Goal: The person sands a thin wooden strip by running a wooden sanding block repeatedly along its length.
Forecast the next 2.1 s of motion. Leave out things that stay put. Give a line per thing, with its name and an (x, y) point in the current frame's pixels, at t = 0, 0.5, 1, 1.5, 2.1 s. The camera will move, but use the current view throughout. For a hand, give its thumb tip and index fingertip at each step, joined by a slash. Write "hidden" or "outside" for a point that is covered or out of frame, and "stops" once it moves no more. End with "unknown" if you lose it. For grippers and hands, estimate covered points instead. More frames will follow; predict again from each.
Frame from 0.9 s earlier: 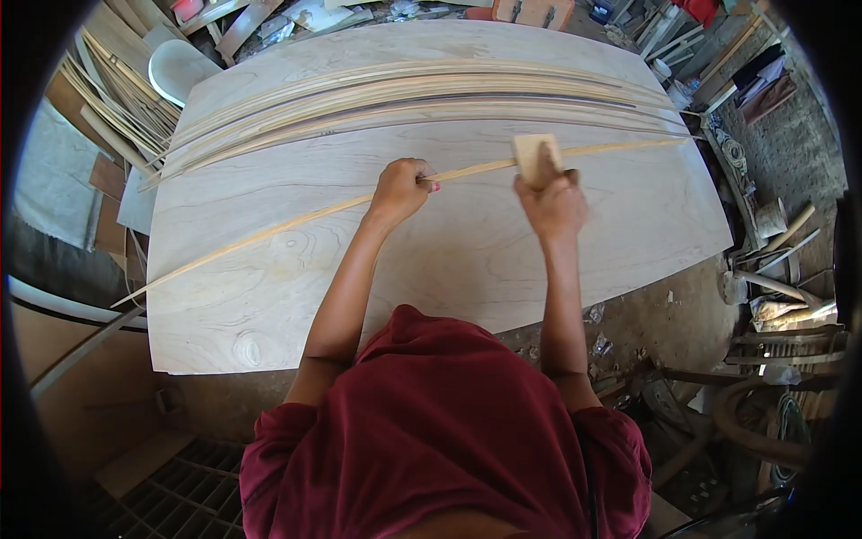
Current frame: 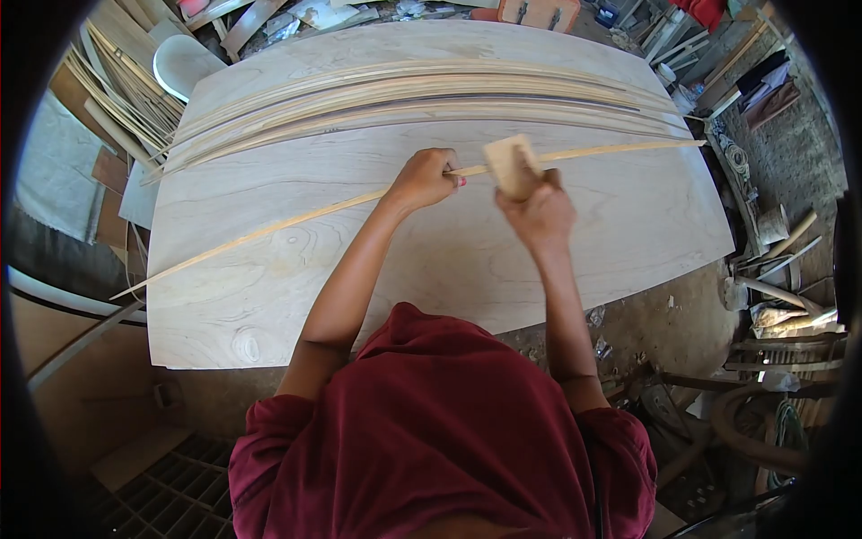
long thin wooden strip: (458, 172) (425, 195) (419, 194) stops
wooden sanding block: (513, 167) (555, 179) (530, 183) (527, 184) (546, 179)
left hand: (456, 178)/(452, 177) (479, 189)/(485, 177) (473, 187)/(471, 177) (472, 191)/(468, 184) (470, 192)/(464, 187)
right hand: (501, 193)/(523, 149) (537, 198)/(565, 162) (511, 211)/(536, 167) (509, 210)/(537, 168) (521, 204)/(551, 165)

